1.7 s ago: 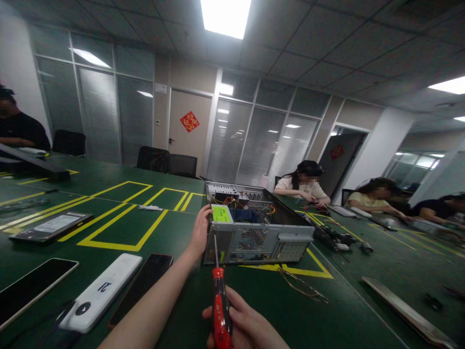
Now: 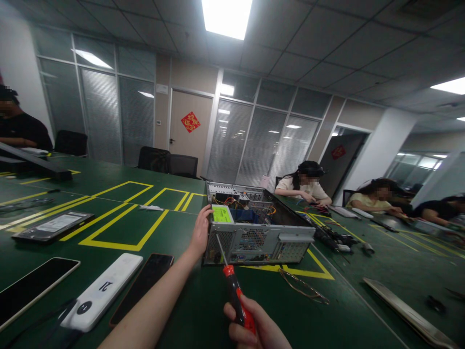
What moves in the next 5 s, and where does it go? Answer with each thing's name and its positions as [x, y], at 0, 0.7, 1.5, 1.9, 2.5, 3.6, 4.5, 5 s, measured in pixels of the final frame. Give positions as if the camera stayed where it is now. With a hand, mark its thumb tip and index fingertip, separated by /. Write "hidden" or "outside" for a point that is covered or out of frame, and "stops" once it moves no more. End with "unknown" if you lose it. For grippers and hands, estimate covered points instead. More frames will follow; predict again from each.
red and black screwdriver: [232, 284] [232, 284] [230, 285] [230, 285] [232, 284] [234, 285] [243, 285] [243, 286]
right hand: [238, 292]/[230, 316] [239, 288]/[225, 304] [238, 286]/[219, 295] [236, 288]/[220, 299] [244, 290]/[225, 296] [243, 286]/[228, 296] [249, 288]/[235, 296] [248, 289]/[234, 298]

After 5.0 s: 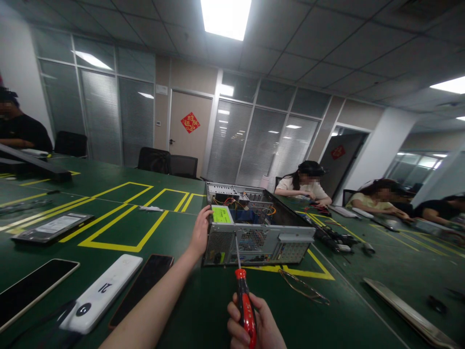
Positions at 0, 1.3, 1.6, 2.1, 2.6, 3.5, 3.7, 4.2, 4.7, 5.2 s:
red and black screwdriver: [243, 287] [250, 284] [248, 285] [246, 285] [245, 285] [245, 285] [248, 285] [247, 286] [231, 290] [231, 288]
right hand: [248, 290]/[234, 299] [256, 283]/[247, 304] [254, 284]/[236, 285] [252, 284]/[235, 286] [250, 285]/[234, 287] [245, 278]/[236, 290] [250, 279]/[235, 283] [255, 281]/[243, 289] [234, 284]/[217, 291] [236, 282]/[219, 287]

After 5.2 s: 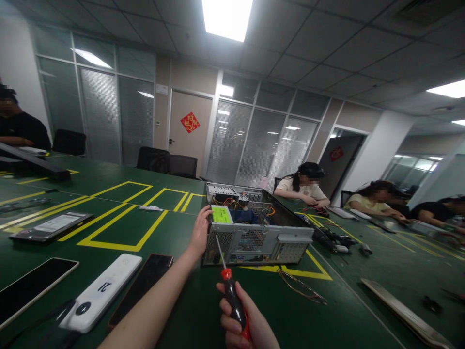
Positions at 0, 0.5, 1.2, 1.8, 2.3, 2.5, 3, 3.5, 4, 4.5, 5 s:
red and black screwdriver: [230, 288] [219, 284] [220, 284] [227, 286] [219, 283] [230, 283] [218, 286] [233, 290] [241, 288] stops
right hand: [235, 282]/[219, 286] [233, 328]/[210, 293] [239, 305]/[214, 288] [235, 297]/[219, 295] [233, 313]/[211, 286] [240, 293]/[223, 297] [232, 316]/[213, 281] [239, 312]/[227, 292] [245, 285]/[232, 290] [247, 282]/[234, 285] [242, 280]/[227, 283]

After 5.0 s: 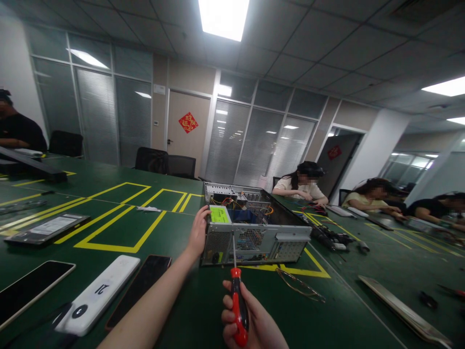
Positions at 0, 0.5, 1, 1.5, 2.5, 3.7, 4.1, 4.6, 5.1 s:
red and black screwdriver: [237, 287] [239, 281] [246, 278] [229, 278] [239, 278] [223, 285] stops
right hand: [240, 280]/[226, 282] [251, 306]/[231, 278] [255, 288]/[238, 289] [235, 306]/[222, 280] [245, 286]/[231, 277] [231, 296]/[214, 284] [234, 294]/[215, 296] [230, 289]/[210, 296] [232, 287]/[214, 295]

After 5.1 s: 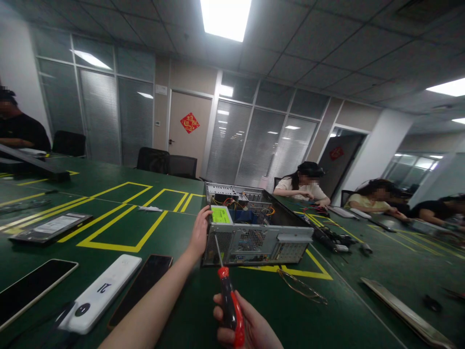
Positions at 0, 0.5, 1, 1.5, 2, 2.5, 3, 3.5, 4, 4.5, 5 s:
red and black screwdriver: [226, 286] [227, 287] [228, 286] [227, 286] [227, 287] [231, 286] [245, 286] [243, 287] [237, 289] [249, 284] [245, 285]
right hand: [233, 288]/[215, 296] [233, 287]/[215, 296] [231, 282]/[216, 293] [228, 281]/[216, 294] [227, 281]/[217, 294] [242, 284]/[232, 297] [251, 285]/[238, 289] [250, 286]/[238, 292] [234, 280]/[228, 286] [253, 280]/[242, 292] [245, 279]/[237, 295]

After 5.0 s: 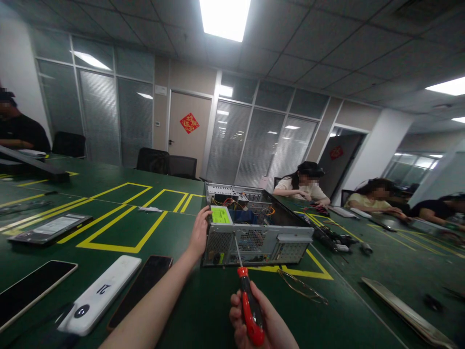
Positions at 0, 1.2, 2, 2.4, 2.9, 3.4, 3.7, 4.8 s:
red and black screwdriver: [246, 285] [242, 286] [248, 284] [248, 285] [244, 286] [246, 287] [242, 287] [215, 283]
right hand: [245, 279]/[238, 295] [246, 281]/[233, 289] [258, 282]/[244, 295] [253, 281]/[239, 286] [247, 279]/[237, 289] [246, 278]/[241, 294] [249, 282]/[234, 294] [229, 323]/[206, 288]

